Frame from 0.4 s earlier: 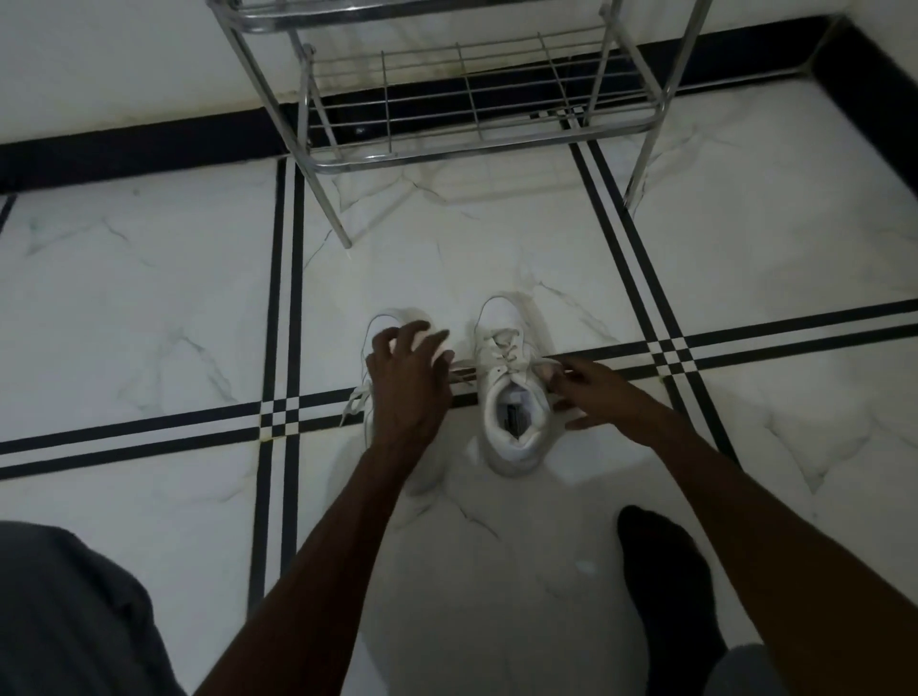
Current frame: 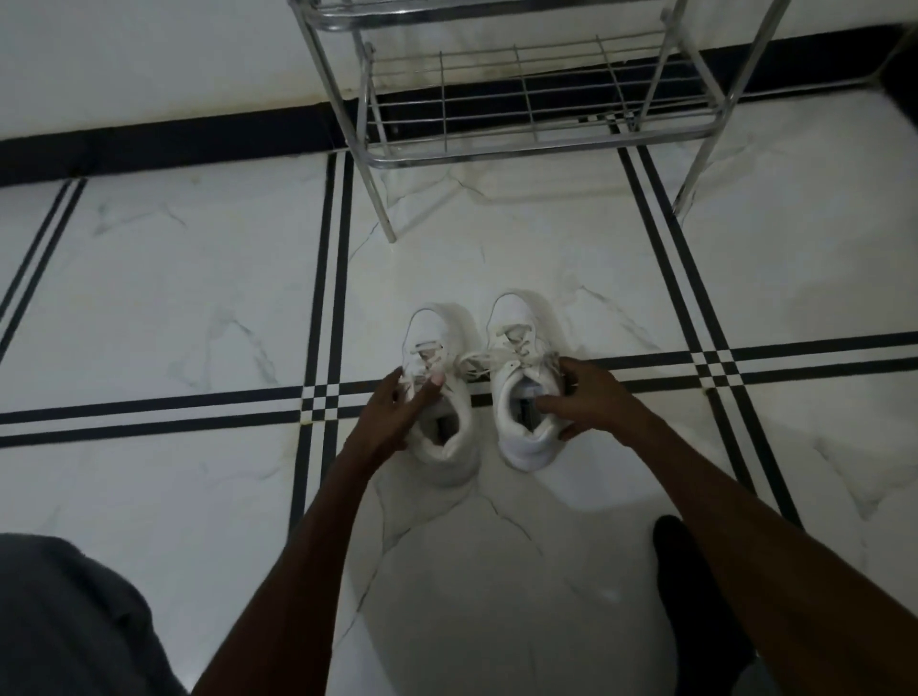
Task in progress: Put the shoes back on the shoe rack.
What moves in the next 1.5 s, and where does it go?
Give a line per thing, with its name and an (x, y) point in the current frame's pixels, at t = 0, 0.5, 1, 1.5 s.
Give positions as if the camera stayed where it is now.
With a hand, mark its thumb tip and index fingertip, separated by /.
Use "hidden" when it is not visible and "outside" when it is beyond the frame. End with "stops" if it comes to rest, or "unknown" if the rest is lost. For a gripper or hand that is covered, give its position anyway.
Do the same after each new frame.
white sneaker: (439, 390) (455, 364) (493, 195) outside
white sneaker: (522, 380) (520, 360) (603, 197) outside
left hand: (444, 377)/(440, 373) (450, 382)/(438, 359) (479, 221)/(448, 179) outside
right hand: (536, 406)/(539, 384) (532, 385)/(536, 359) (636, 236)/(641, 191) outside

